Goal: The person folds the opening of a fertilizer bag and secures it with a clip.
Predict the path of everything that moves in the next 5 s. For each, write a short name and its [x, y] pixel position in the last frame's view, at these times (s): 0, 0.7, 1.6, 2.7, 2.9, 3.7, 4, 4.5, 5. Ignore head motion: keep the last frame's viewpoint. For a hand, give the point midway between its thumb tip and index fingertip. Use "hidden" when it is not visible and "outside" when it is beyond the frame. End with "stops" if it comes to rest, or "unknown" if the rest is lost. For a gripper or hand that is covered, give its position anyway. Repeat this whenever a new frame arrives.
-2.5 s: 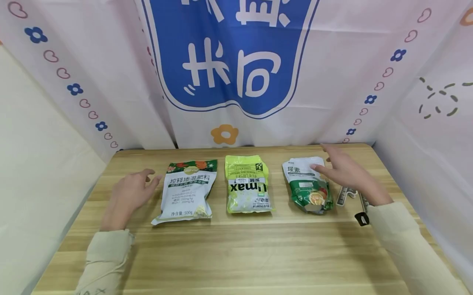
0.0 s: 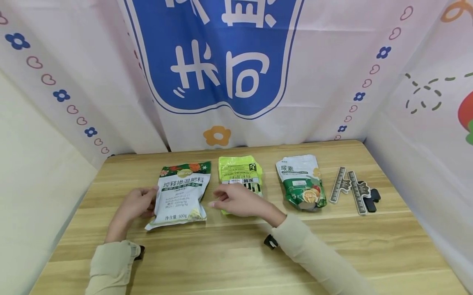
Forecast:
white fertilizer bag with green floral top: [180, 195] [180, 195] [180, 194] [178, 196] [177, 198] [181, 196] [186, 195] [196, 198] [212, 200]
left hand: [150, 190] [153, 190] [154, 190] [160, 197] [158, 196] [160, 193] [163, 194] [174, 196] [190, 200]
right hand: [206, 199] [193, 207] [184, 188] [184, 195] [183, 195] [181, 199] [187, 198] [199, 201] [216, 204]

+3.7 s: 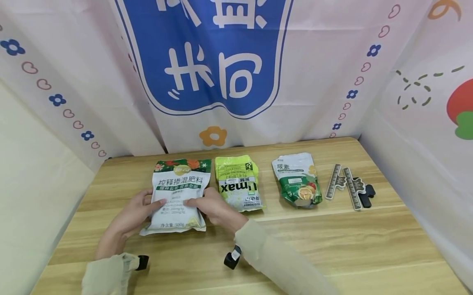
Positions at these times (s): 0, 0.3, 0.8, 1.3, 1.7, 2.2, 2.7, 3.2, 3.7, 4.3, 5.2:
white fertilizer bag with green floral top: [178, 197] [183, 195] [193, 197] [208, 200] [221, 202] [234, 206] [240, 203] [241, 206] [243, 209] [242, 209] [240, 215]
left hand: [158, 194] [160, 195] [171, 196] [186, 200] [200, 205] [215, 211] [222, 210] [222, 219] [224, 222] [224, 223] [215, 211]
right hand: [178, 199] [184, 198] [195, 201] [212, 203] [226, 208] [241, 215] [248, 216] [251, 221] [254, 224] [252, 211] [248, 205]

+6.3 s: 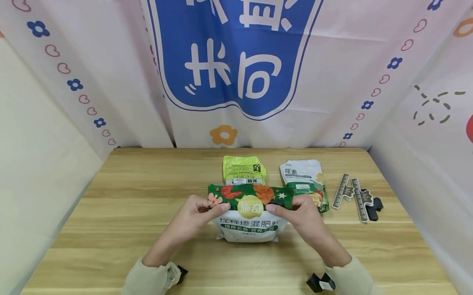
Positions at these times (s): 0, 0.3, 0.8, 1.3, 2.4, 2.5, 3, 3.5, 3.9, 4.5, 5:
white fertilizer bag with green floral top: [250, 215] [249, 215] [249, 214] [248, 216] [247, 225] stops
left hand: [209, 213] [216, 213] [216, 183] [227, 202] [231, 217] [231, 218] [228, 218] [238, 217] [245, 217] [239, 217] [229, 217]
right hand: [264, 209] [263, 210] [267, 184] [253, 207] [252, 218] [252, 220] [257, 218] [256, 217] [256, 216] [258, 212] [260, 215]

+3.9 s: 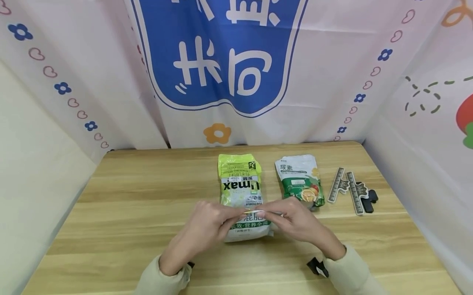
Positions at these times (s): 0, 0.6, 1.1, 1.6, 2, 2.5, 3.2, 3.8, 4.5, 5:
left hand: [240, 215] [234, 216] [224, 215] [224, 214] [222, 211] [230, 221] stops
right hand: [251, 213] [253, 209] [255, 212] [258, 213] [258, 214] [258, 215] [264, 214] [280, 200] [311, 178] [335, 173]

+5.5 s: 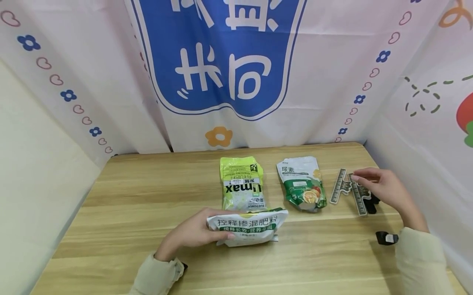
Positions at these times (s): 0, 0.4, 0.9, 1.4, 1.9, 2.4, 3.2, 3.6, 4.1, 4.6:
long silver metal clip: [358, 195] [358, 195] [358, 195] [358, 195] [360, 193] [358, 192] [362, 188] [366, 178] [360, 177] [347, 181]
right hand: [346, 176] [353, 179] [351, 186] [350, 188] [353, 189] [353, 189] [353, 183] [355, 175] [350, 174] [336, 180]

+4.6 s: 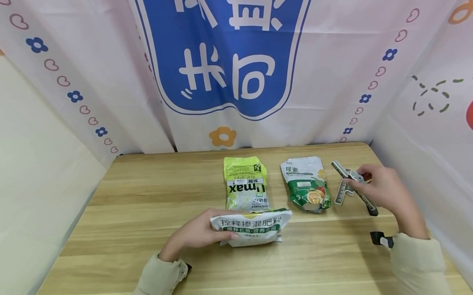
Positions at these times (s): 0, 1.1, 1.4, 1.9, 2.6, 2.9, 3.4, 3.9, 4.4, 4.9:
long silver metal clip: [353, 182] [333, 189] [330, 185] [326, 182] [316, 188] [315, 187] [308, 191] [297, 196] [282, 204] [275, 213]
right hand: [341, 181] [321, 187] [319, 183] [316, 182] [309, 190] [308, 190] [302, 198] [290, 202] [277, 207] [267, 216]

